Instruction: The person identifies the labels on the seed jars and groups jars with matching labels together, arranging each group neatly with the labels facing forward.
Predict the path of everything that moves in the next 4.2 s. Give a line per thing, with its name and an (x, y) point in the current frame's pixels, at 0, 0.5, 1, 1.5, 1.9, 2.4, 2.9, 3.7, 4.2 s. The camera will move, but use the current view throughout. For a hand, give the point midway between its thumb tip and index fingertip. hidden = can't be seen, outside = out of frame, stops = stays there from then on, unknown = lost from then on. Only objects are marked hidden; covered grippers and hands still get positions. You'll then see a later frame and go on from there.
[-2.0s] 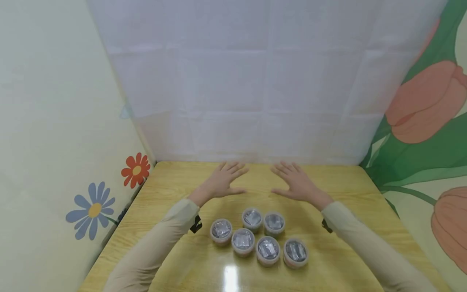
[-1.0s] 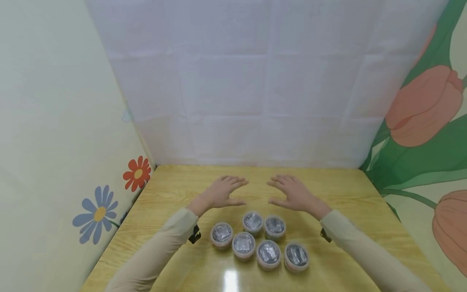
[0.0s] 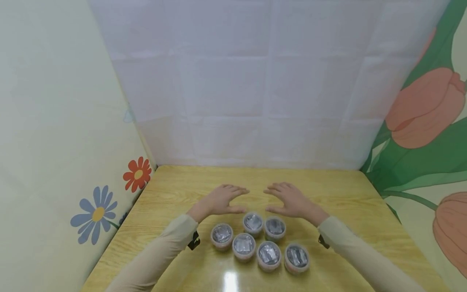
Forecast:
left hand: (240, 201) (240, 205) (241, 209) (241, 212) (241, 214) (241, 217) (242, 220) stops
right hand: (257, 200) (256, 204) (255, 208) (253, 211) (252, 213) (250, 215) (249, 220) stops

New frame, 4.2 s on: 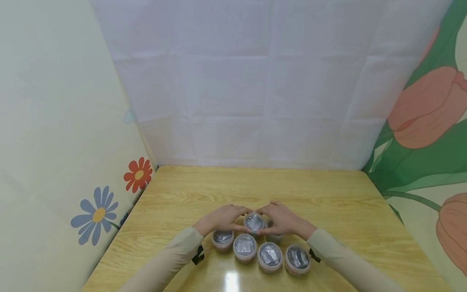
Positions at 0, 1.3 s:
seed jar with green label: (255, 224) (254, 214)
left hand: (244, 222) (244, 211)
right hand: (248, 223) (248, 212)

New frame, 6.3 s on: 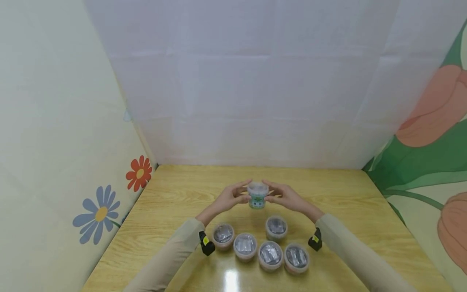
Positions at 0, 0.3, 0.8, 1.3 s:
seed jar with green label: (258, 195) (256, 192) (255, 189) (253, 185)
left hand: (244, 189) (242, 186) (241, 183) (238, 180)
right hand: (256, 190) (254, 187) (254, 184) (251, 181)

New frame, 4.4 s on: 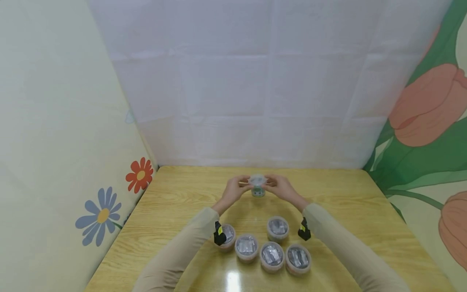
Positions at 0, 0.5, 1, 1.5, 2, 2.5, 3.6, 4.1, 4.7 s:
left hand: (245, 181) (246, 184) (247, 186) (247, 187) (248, 189) (249, 189) (249, 188) (250, 189) (253, 191)
right hand: (255, 181) (255, 184) (256, 186) (256, 188) (255, 188) (256, 189) (257, 187) (260, 188) (263, 188)

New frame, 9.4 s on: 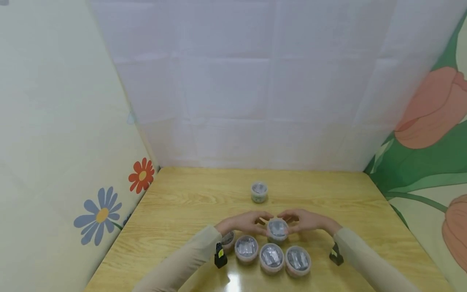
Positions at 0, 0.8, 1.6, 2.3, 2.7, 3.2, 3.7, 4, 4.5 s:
seed jar with green label: (277, 230) (277, 230) (273, 229) (271, 221) (269, 218) (266, 214) (265, 210) (264, 207) (265, 205)
left hand: (264, 226) (265, 228) (260, 225) (259, 217) (257, 213) (255, 210) (254, 204) (253, 201) (252, 199)
right hand: (274, 225) (273, 229) (269, 227) (266, 220) (265, 216) (262, 213) (260, 207) (259, 204) (260, 201)

